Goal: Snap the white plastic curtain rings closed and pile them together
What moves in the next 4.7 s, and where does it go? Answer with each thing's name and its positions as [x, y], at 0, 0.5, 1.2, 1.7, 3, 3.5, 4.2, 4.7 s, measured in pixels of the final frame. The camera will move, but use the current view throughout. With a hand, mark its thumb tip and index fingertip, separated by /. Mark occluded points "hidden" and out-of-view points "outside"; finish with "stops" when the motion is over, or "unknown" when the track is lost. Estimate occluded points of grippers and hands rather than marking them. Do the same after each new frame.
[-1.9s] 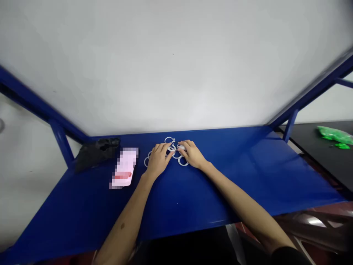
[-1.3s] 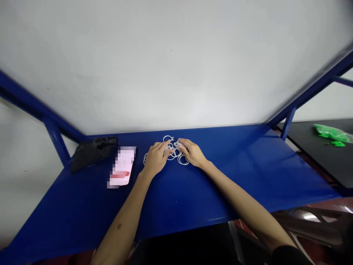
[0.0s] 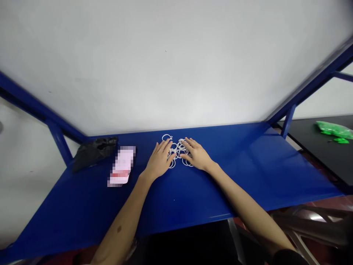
bunch of white plastic curtain rings: [174, 151] [171, 154] [176, 160] [175, 158] [171, 163] [165, 163] stops
white plastic curtain ring: hidden hidden hidden hidden [196, 161] [202, 158] [199, 167] [198, 167]
left hand: [175, 154]/[173, 141] [168, 144]/[167, 140] [178, 160]/[178, 148] [171, 159]/[176, 152] [186, 167]/[188, 159] [190, 169]/[190, 159] [191, 155]/[191, 152] [192, 156]/[194, 154]
right hand: [181, 156]/[182, 141] [178, 165]/[173, 155] [193, 153]/[189, 152] [193, 145]/[188, 144] [196, 160]/[196, 160] [203, 156]/[202, 157] [199, 159]/[199, 151] [198, 160]/[199, 161]

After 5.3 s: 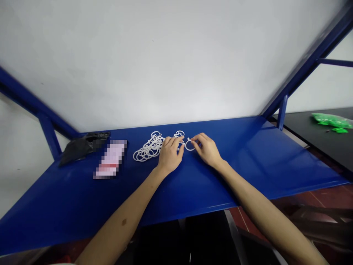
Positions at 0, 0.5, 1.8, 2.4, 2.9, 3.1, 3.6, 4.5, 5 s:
white plastic curtain ring: [190, 145] [217, 140] [212, 140] stops
white plastic curtain ring: hidden hidden [188, 149] [186, 153] [191, 151] [213, 138] stops
white plastic curtain ring: hidden hidden hidden hidden hidden hidden hidden [182, 143] [191, 140]
left hand: [183, 145]/[185, 139] [181, 150]/[181, 150] [185, 147]/[187, 145] [185, 150]/[188, 152] [185, 150]/[187, 149] [181, 148]/[182, 144] [179, 149]/[178, 145] [172, 148]/[181, 135] [176, 141]/[176, 141]
right hand: [193, 142]/[191, 144] [219, 136]/[220, 134] [191, 147]/[192, 149] [189, 152]/[190, 155] [190, 147]/[190, 150] [209, 135]/[209, 139] [202, 139]/[201, 136] [187, 147]/[185, 147] [197, 143]/[195, 144]

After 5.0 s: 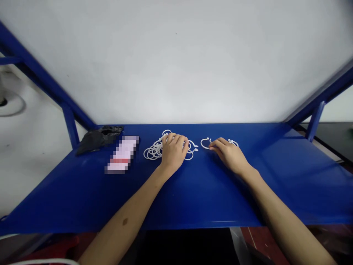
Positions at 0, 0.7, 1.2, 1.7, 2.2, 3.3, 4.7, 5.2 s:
white plastic curtain ring: [206, 144] [200, 151] [196, 155] [214, 144] [233, 142] [231, 143] hidden hidden
white plastic curtain ring: hidden hidden hidden [188, 154] [188, 154] [196, 156] [232, 143] [232, 143]
left hand: [189, 142]/[189, 143] [196, 148]/[199, 144] [196, 150]/[199, 146] [193, 149]/[196, 140] [185, 144]/[186, 144] [194, 153]/[198, 155] [202, 156]/[201, 158] [195, 149]/[197, 143]
right hand: [211, 147]/[209, 147] [203, 149]/[203, 145] [201, 154]/[200, 155] [211, 142]/[208, 144] [231, 137]/[233, 136] [203, 156]/[200, 159] [210, 145]/[208, 144] [202, 152]/[199, 148]

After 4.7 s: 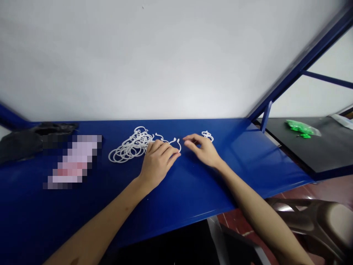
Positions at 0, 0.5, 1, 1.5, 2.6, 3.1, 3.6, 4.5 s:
white plastic curtain ring: [175, 146] [175, 148] [174, 153] [206, 134] hidden hidden hidden hidden
white plastic curtain ring: hidden hidden hidden [164, 146] [185, 145] [180, 145] [173, 156] [205, 135]
left hand: [179, 152]/[178, 154] [171, 145]/[173, 140] [173, 149]/[176, 149] [167, 150]/[168, 152] [140, 130]/[123, 120] [163, 138]/[163, 137] [169, 148]/[172, 149] [163, 149]/[161, 146]
right hand: [187, 141]/[185, 139] [179, 148]/[176, 144] [178, 153]/[177, 155] [209, 130]/[206, 129] [184, 140]/[182, 146] [183, 142]/[182, 139] [176, 153]/[178, 156] [206, 132]/[204, 130]

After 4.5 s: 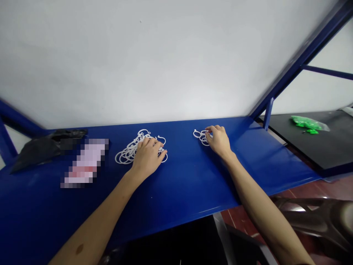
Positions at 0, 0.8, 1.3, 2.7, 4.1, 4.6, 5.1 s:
white plastic curtain ring: [161, 142] [170, 147] [176, 144] [206, 134] hidden hidden hidden
white plastic curtain ring: hidden hidden hidden [165, 159] [178, 149] [175, 155] [191, 140]
left hand: [165, 150]/[164, 147] [169, 149]/[170, 152] [175, 149]/[177, 147] [164, 154]/[168, 153] [172, 152]/[174, 147] [173, 149]/[174, 152] [168, 151]/[173, 147]
right hand: [207, 132]/[205, 130] [181, 149]/[179, 147] [180, 144]/[181, 142] [208, 131]/[207, 128] [183, 146]/[177, 142] [179, 151]/[178, 152] [191, 137]/[189, 141]

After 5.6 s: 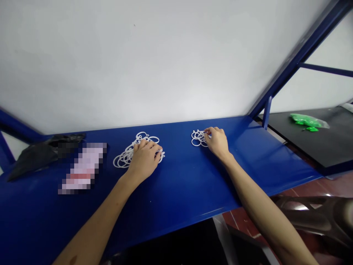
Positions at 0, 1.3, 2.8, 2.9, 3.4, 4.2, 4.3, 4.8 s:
white plastic curtain ring: hidden [172, 158] [205, 136] [205, 136] hidden hidden hidden hidden
white plastic curtain ring: hidden [168, 161] [165, 156] [166, 156] [169, 153] [173, 156] [173, 156] [211, 127]
left hand: [160, 151]/[162, 152] [170, 153]/[171, 155] [170, 157]/[167, 147] [168, 155]/[166, 150] [165, 148]/[164, 152] [171, 152]/[174, 149] [171, 151]/[174, 148] [152, 145]/[153, 142]
right hand: [206, 133]/[204, 132] [176, 157]/[173, 159] [208, 135]/[206, 134] [207, 135]/[206, 134] [189, 141]/[189, 137] [178, 154]/[179, 159] [177, 155]/[178, 159] [213, 125]/[211, 125]

